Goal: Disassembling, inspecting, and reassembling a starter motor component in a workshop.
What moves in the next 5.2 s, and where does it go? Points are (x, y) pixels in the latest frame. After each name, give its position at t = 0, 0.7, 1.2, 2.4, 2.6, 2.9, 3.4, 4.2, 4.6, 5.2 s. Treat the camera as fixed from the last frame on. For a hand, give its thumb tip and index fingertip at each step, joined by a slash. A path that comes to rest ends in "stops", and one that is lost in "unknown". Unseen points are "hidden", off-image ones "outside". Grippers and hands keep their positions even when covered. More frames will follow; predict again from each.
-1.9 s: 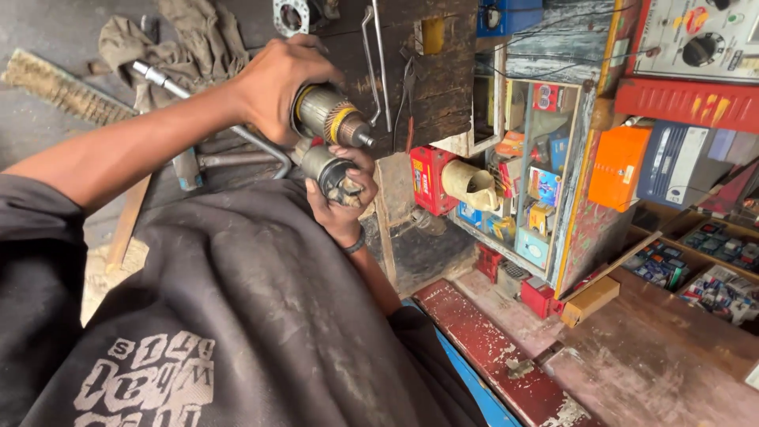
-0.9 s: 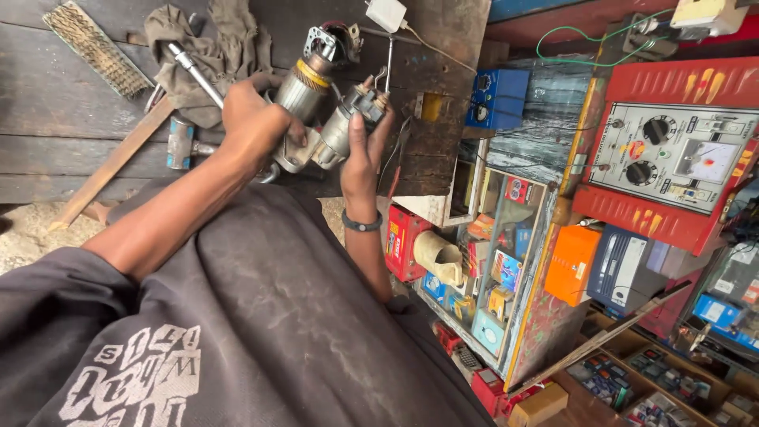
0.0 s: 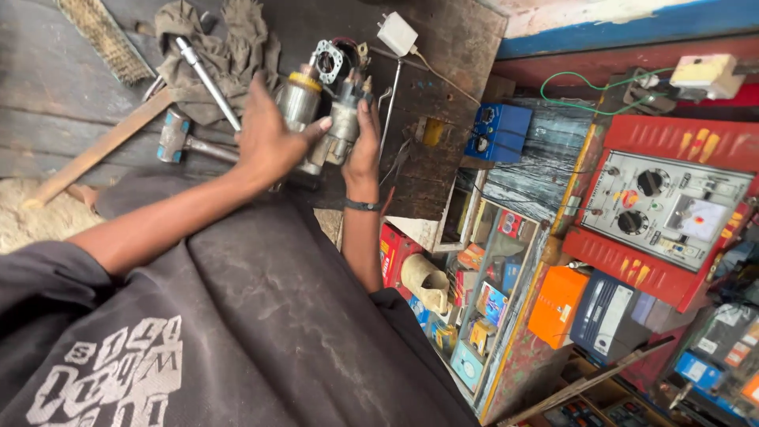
starter motor assembly: (318, 121) (323, 123) (311, 117) (310, 103) (312, 102) (327, 104) (321, 110) (310, 121) (347, 68) (246, 52)
left hand: (330, 124)/(258, 73) (327, 184)/(362, 92) (316, 167)/(385, 90) (346, 153)/(362, 70) (353, 146)/(360, 75) (362, 143)/(363, 81) (356, 159)/(355, 97) (197, 65)/(181, 29) (206, 20)/(206, 11) (286, 70)/(283, 46)
right hand: (366, 105)/(359, 82) (373, 111)/(357, 92) (374, 113)/(360, 103) (368, 91)/(338, 79) (371, 91)/(344, 78) (377, 97)/(356, 82) (361, 64)/(349, 49) outside unknown

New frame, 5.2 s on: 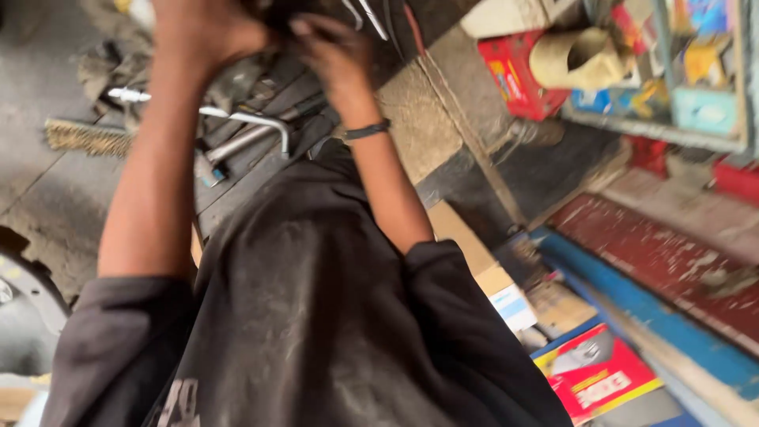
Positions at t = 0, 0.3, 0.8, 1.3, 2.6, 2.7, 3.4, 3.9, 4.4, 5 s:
starter motor assembly: (219, 42) (248, 33) (246, 8) outside (254, 2) (254, 2) (258, 3) (241, 0) outside outside
left hand: (265, 36)/(248, 10) (267, 29)/outside (252, 14)/outside (261, 6)/outside (262, 7)/outside (259, 5)/outside (262, 3)/outside outside unknown
right hand: (306, 24)/(305, 12) (282, 14)/outside (284, 10)/outside (282, 1)/outside (295, 8)/outside (295, 8)/outside (297, 13)/outside (293, 8)/outside (291, 26)/(301, 10) (313, 15)/(303, 12)

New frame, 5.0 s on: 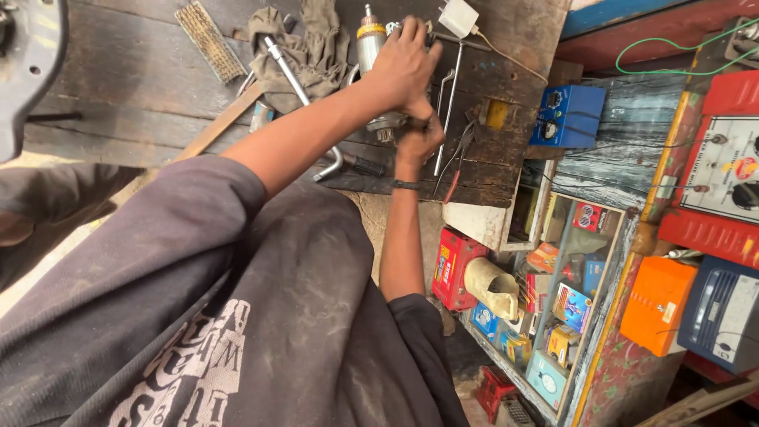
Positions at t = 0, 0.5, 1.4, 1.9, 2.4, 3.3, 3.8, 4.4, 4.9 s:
starter motor assembly: (382, 74) (376, 72) (375, 66) (384, 76) (388, 70) (374, 56) (373, 61) (401, 43) (429, 40)
left hand: (418, 114)/(429, 43) (421, 114)/(420, 37) (406, 116)/(426, 38) (222, 46)/outside unknown
right hand: (423, 111)/(415, 106) (432, 117)/(422, 112) (369, 113)/(426, 68) (378, 115)/(423, 70) (381, 103)/(422, 63) (371, 98)/(403, 55) (369, 100)/(399, 56) (392, 84)/(445, 36) (396, 84)/(479, 50)

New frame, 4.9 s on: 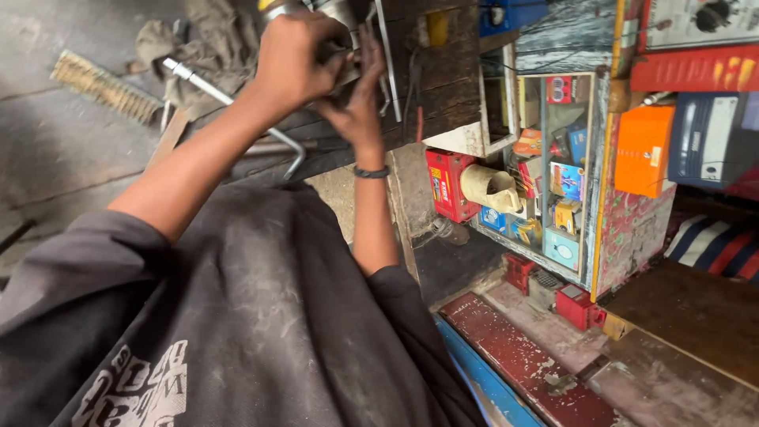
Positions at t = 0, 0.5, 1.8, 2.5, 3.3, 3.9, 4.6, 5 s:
starter motor assembly: (320, 42) (299, 20) (313, 27) stops
left hand: (336, 57)/(335, 41) (348, 57)/(349, 44) (347, 52)/outside (347, 54)/outside (352, 56)/outside stops
right hand: (307, 98)/(376, 30) (347, 68)/(370, 37) (363, 64)/(371, 56) (362, 65)/(367, 50) (360, 58)/(364, 55) (361, 58)/(365, 52) (363, 54)/(371, 33) (378, 49)/(377, 29)

